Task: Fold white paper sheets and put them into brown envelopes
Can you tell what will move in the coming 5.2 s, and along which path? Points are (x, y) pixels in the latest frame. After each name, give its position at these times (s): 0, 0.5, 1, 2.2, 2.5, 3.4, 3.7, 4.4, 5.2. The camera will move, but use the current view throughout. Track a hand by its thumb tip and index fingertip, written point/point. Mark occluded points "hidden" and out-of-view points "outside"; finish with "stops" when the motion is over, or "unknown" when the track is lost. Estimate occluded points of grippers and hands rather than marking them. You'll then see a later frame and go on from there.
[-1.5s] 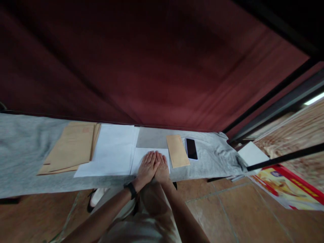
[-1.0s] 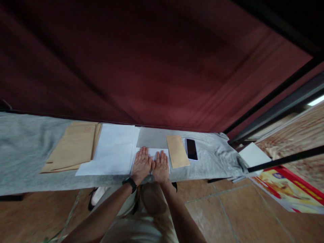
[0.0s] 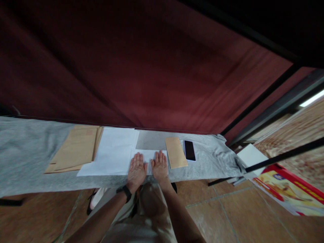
folded white paper sheet: (149, 162) (150, 162) (150, 163) (150, 162) (145, 168) (149, 167) (149, 166) (150, 160) (150, 158)
left hand: (145, 165)/(141, 156) (150, 167)/(150, 158) (145, 174)/(142, 163) (135, 177)/(143, 174) (132, 183)/(141, 171) (128, 183)/(142, 176) (133, 177)/(140, 176) (140, 162)/(138, 167) (139, 159)/(138, 161)
right hand: (153, 161)/(157, 153) (155, 169)/(161, 160) (159, 182)/(164, 170) (152, 178)/(151, 167) (153, 179)/(145, 171) (155, 183)/(152, 174) (159, 179)/(154, 175) (161, 164)/(160, 165) (161, 160)/(163, 161)

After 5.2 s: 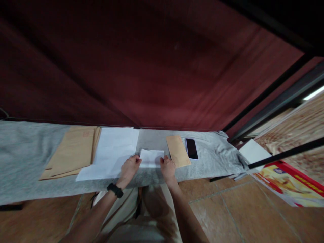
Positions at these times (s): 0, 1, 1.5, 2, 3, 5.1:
left hand: (141, 160)/(140, 162) (140, 159)/(138, 159) (139, 158)/(138, 157) (156, 163)/(156, 155) (149, 162)/(152, 152) (143, 160)/(142, 150)
right hand: (162, 160)/(165, 160) (153, 163)/(155, 155) (151, 164)/(155, 155) (152, 166)/(154, 155) (152, 161)/(154, 152) (156, 169)/(161, 159)

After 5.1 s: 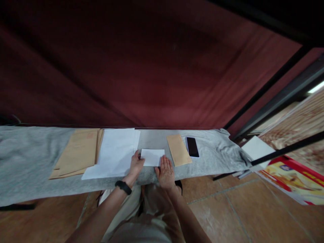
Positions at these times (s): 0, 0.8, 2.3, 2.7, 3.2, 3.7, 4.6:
left hand: (145, 159)/(144, 150) (148, 159)/(149, 155) (157, 159)/(155, 151) (153, 161)/(150, 152) (152, 163)/(148, 153) (149, 168)/(152, 160) (155, 160)/(158, 159)
right hand: (157, 168)/(162, 158) (162, 162)/(160, 160) (159, 159)/(159, 150) (159, 157)/(162, 149) (159, 162)/(163, 153) (160, 172)/(166, 162) (171, 160)/(171, 156)

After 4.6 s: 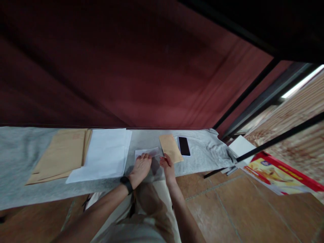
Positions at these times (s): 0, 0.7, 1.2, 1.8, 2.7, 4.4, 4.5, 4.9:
folded white paper sheet: (148, 156) (144, 158) (144, 161) (145, 160) (144, 161) (150, 158) stops
left hand: (147, 160)/(150, 159) (151, 168)/(150, 169) (148, 166)/(149, 157) (142, 164)/(143, 154) (136, 160)/(134, 154) (138, 160)/(141, 157) (138, 160)/(142, 153) (152, 176)/(155, 166)
right hand: (163, 159)/(163, 155) (156, 163)/(154, 162) unknown

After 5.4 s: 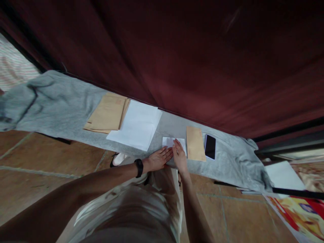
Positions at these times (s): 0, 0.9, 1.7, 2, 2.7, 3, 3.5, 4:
folded white paper sheet: (174, 146) (172, 146) (172, 146) (172, 146) (174, 146) (175, 143) (172, 150) (181, 136)
left hand: (168, 166)/(174, 155) (166, 159)/(168, 148) (165, 145)/(167, 139) (165, 143)/(166, 139) (166, 142)/(168, 142) (168, 139)/(168, 139) (168, 149)/(168, 146) (173, 135)/(172, 135)
right hand: (174, 146)/(173, 141) (172, 145)/(175, 138) (172, 146)/(176, 139) (172, 147)/(176, 139) (174, 147)/(179, 139) (177, 145)/(182, 135) (181, 148)/(178, 145) (194, 138)/(189, 135)

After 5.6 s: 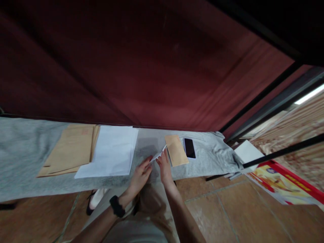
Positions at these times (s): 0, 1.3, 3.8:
folded white paper sheet: (158, 155) (153, 160) (159, 153)
left hand: (152, 167)/(153, 160) (142, 162)/(143, 158) (148, 157)/(145, 152)

